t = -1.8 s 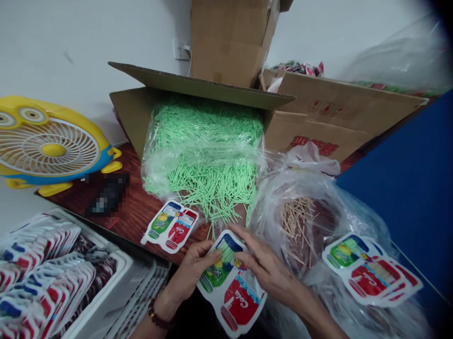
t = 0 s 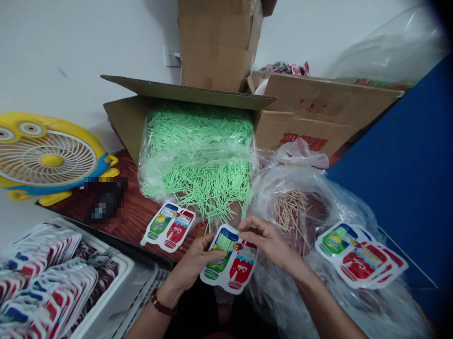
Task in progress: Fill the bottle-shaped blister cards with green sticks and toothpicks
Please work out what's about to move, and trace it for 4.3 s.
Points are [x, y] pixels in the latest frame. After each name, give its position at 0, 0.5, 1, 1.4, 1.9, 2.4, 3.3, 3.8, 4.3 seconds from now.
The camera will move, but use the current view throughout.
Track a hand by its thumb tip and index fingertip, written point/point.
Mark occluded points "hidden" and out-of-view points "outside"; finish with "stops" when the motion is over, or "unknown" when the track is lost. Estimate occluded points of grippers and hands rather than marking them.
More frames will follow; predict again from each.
bottle-shaped green and red cola blister card: [229, 260] [238, 260] [252, 274] [260, 266] [262, 261] [260, 272] [274, 282] [295, 269] [271, 255]
left hand: [230, 254]/[231, 243] [234, 251]/[232, 243] [258, 260]/[252, 245] [266, 254]/[260, 248] [271, 248]/[263, 245] [270, 256]/[262, 255] [276, 274]/[272, 281] [298, 264]/[297, 272] [275, 247]/[283, 244]
right hand: [240, 236]/[239, 233] [246, 245]/[248, 249] [258, 251]/[261, 256] [267, 261]/[266, 249] [270, 284]/[262, 279] [278, 269]/[266, 264] [281, 265]/[284, 278] [285, 241]/[281, 239] [293, 223]/[290, 223]

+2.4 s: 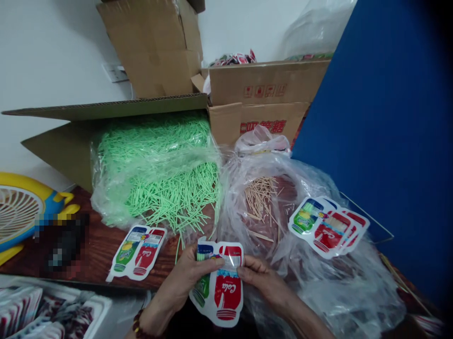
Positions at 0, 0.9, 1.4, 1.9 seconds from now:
bottle-shaped green and red cola blister card: [218, 281] [237, 285] [255, 265] [236, 255]
left hand: [225, 261]/[221, 260] [239, 276]/[236, 285] [257, 259]/[257, 268] [241, 245]/[248, 240]
right hand: [237, 271]/[228, 268] [242, 264]/[248, 277] [257, 233]/[254, 232] [262, 214]/[260, 214]

